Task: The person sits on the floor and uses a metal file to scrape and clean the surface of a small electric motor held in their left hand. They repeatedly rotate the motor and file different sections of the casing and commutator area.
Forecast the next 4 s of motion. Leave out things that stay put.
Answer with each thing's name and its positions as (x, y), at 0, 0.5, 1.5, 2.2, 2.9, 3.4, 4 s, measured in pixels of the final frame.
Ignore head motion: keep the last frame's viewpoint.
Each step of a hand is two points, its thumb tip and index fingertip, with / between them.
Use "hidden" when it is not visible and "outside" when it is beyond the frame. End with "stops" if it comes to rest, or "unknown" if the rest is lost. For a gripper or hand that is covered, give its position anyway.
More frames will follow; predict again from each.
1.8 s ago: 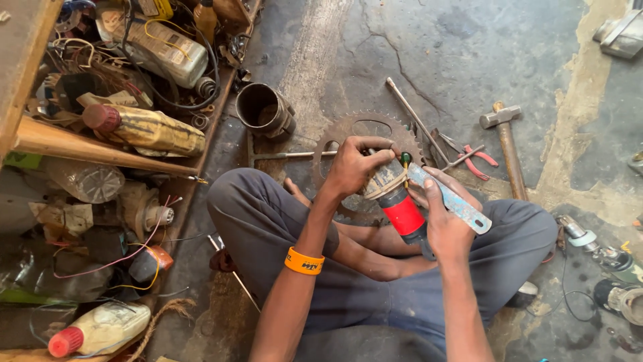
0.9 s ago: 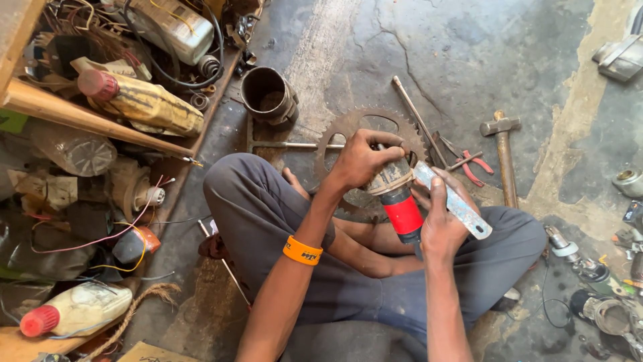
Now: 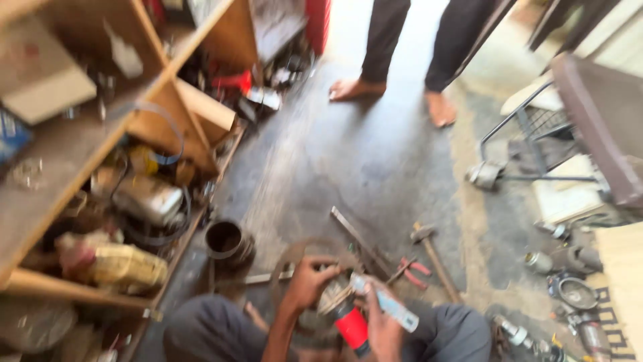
small electric motor with red band: (345, 315) (356, 315) (353, 284) (337, 274) (331, 296) (332, 301) (333, 306)
flat blue metal file blade: (386, 303) (399, 308) (456, 344) outside (394, 299) (371, 313) (368, 322)
left hand: (340, 268)/(342, 262) (349, 269)/(344, 257) (338, 261)/(345, 252) (335, 269)/(340, 258) (327, 268)/(332, 260) (323, 266)/(329, 258) (326, 271)/(330, 265)
right hand: (370, 287)/(366, 277) (382, 292)/(379, 286) (441, 326)/(438, 322) outside/(468, 361) (382, 288)/(382, 276) (357, 297)/(362, 283) (353, 304)/(357, 288)

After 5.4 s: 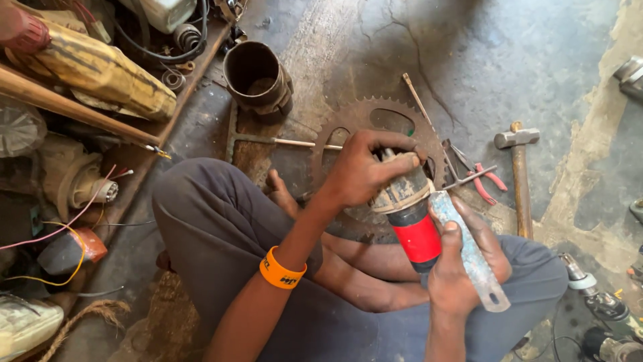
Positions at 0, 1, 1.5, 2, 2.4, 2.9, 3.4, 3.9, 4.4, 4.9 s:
flat blue metal file blade: (468, 251) (488, 237) (488, 248) (499, 244) (496, 248) (477, 255) (474, 249) (476, 248) (485, 242) (489, 247)
left hand: (413, 163)/(417, 156) (418, 169)/(425, 163) (417, 164)/(424, 156) (416, 171)/(425, 159) (415, 173)/(425, 161) (414, 170)/(425, 162) (416, 171)/(425, 161) (419, 172)/(427, 160) (417, 168)/(427, 158) (424, 172)/(430, 160)
right hand: (452, 221)/(459, 203) (467, 206)/(452, 200) (470, 212)/(454, 204) (472, 202)/(458, 200) (472, 225)/(474, 203) (450, 215)/(463, 197) (448, 209)/(460, 195) (452, 211)/(461, 197) (455, 206)/(465, 189) (457, 205)/(466, 190)

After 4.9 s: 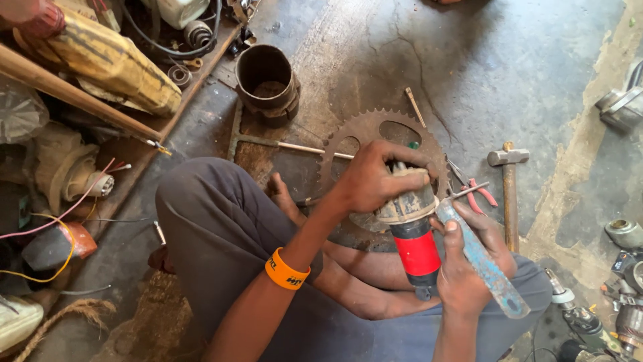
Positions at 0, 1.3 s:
flat blue metal file blade: (481, 258) (459, 227)
right hand: (452, 216)/(460, 203) (438, 199)/(438, 189)

